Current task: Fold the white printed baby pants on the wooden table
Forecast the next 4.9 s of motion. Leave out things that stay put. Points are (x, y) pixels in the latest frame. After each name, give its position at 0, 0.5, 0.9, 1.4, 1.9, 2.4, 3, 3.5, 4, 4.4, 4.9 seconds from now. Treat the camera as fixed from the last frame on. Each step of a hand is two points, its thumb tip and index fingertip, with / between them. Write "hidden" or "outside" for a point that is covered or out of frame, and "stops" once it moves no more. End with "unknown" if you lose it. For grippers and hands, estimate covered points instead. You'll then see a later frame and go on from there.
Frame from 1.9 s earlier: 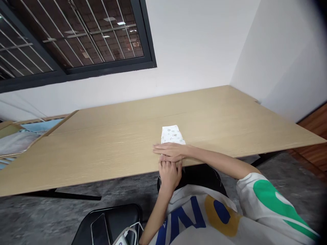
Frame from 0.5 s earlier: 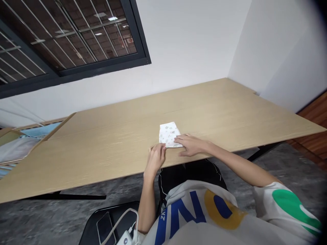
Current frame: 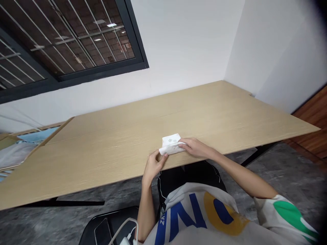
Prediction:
white printed baby pants: (172, 145) (171, 142) (171, 142) (172, 142) (169, 135) (169, 136) (168, 137) (168, 136) (179, 140) (251, 165) (269, 172)
left hand: (167, 154)/(167, 152) (163, 145)/(159, 141) (173, 147)/(168, 138) (173, 151)/(167, 139) (163, 140)/(162, 136) (169, 144)/(163, 139) (179, 148)/(173, 143) (168, 145)/(163, 142) (174, 145)/(173, 147) (237, 169)/(231, 162) (276, 191)/(275, 171)
right hand: (180, 145)/(177, 147) (176, 135)/(177, 129) (173, 147)/(169, 136) (179, 150)/(174, 135) (176, 130)/(173, 125) (169, 125)/(168, 122) (165, 140)/(160, 135) (170, 130)/(168, 124) (182, 135)/(180, 133) (257, 151)/(258, 150) (271, 151)/(271, 154)

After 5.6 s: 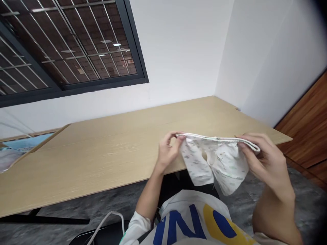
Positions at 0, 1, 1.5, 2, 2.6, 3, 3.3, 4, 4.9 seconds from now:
white printed baby pants: (215, 158) (172, 150) (171, 147) (171, 141) (169, 141) (161, 146) (158, 148) (156, 146) (156, 146)
right hand: (238, 147)/(234, 139) (179, 132)/(177, 132) (179, 131)/(174, 130) (177, 123)/(175, 121) (175, 124)/(176, 121) (165, 121)/(165, 118) (155, 126)/(154, 122) (143, 170)/(133, 165) (154, 134)/(153, 128)

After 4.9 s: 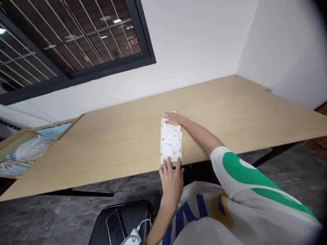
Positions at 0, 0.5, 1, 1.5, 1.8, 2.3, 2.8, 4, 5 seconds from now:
white printed baby pants: (171, 139) (174, 137) (178, 144) (175, 134) (175, 135) (176, 136) (176, 136) (179, 143) (175, 139)
left hand: (180, 169)/(179, 158) (177, 166)/(180, 158) (171, 170)/(173, 162) (184, 154)/(178, 145) (184, 154)/(179, 144) (183, 154)/(178, 150) (182, 155)/(178, 145) (176, 160)/(174, 153) (180, 145)/(174, 135)
right hand: (165, 122)/(162, 116) (172, 138)/(169, 135) (187, 164)/(182, 163) (172, 121)/(171, 121) (173, 123)/(172, 122) (168, 154)/(160, 151) (169, 133)/(163, 128) (191, 147)/(187, 146) (177, 145)/(173, 135)

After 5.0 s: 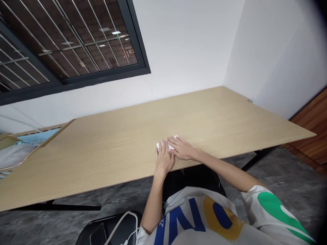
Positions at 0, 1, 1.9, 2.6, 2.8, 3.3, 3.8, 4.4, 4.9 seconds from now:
white printed baby pants: (168, 144) (168, 139) (166, 135) (167, 137) (172, 140) (264, 182) (263, 165) (194, 148) (176, 140)
left hand: (172, 150)/(166, 141) (162, 145)/(161, 144) (175, 149)/(170, 145) (164, 141)/(161, 144) (170, 143)/(169, 146) (266, 198)/(257, 175) (258, 164)/(259, 158) (166, 119)/(166, 115) (152, 121)/(155, 120)
right hand: (169, 150)/(165, 140) (174, 135)/(170, 131) (161, 145)/(156, 143) (169, 132)/(167, 128) (174, 135)/(173, 133) (265, 160)/(269, 160) unknown

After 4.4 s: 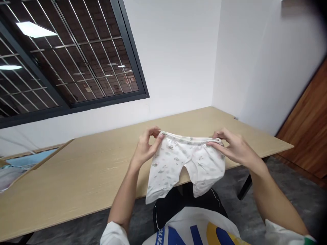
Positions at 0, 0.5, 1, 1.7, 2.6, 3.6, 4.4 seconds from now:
white printed baby pants: (185, 161) (172, 156) (168, 155) (168, 153) (156, 160) stops
left hand: (162, 137)/(161, 133) (150, 139)/(153, 139) (157, 145)/(155, 141) (201, 174)/(196, 176) (144, 179)/(146, 186) (167, 192)/(158, 180) (164, 190)/(160, 182)
right hand: (211, 145)/(212, 140) (181, 131)/(179, 130) (175, 134)/(174, 134) (176, 134)/(175, 135) (154, 136)/(155, 132) (145, 177)/(138, 169) (153, 149)/(153, 145)

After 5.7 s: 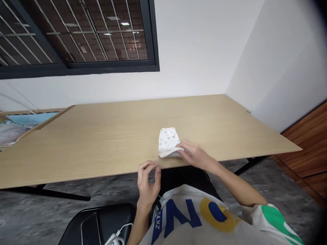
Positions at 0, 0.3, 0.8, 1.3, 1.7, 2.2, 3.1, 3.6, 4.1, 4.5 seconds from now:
white printed baby pants: (169, 143) (169, 140) (169, 140) (169, 140) (169, 140) (169, 139) (174, 148) (173, 146) stops
left hand: (158, 169)/(159, 163) (174, 160)/(170, 151) (175, 159)/(171, 152) (175, 159)/(171, 151) (174, 159)/(170, 150) (163, 151)/(164, 150) (167, 149)/(165, 153) (169, 147)/(165, 140) (175, 153)/(170, 142) (178, 155)/(170, 142)
right hand: (179, 152)/(173, 151) (171, 129)/(171, 129) (163, 144)/(158, 136) (162, 145)/(157, 140) (163, 136)/(160, 128) (176, 158)/(172, 144) (182, 143)/(181, 145) (178, 141)/(176, 135) (177, 149)/(177, 138) (180, 153)/(176, 141)

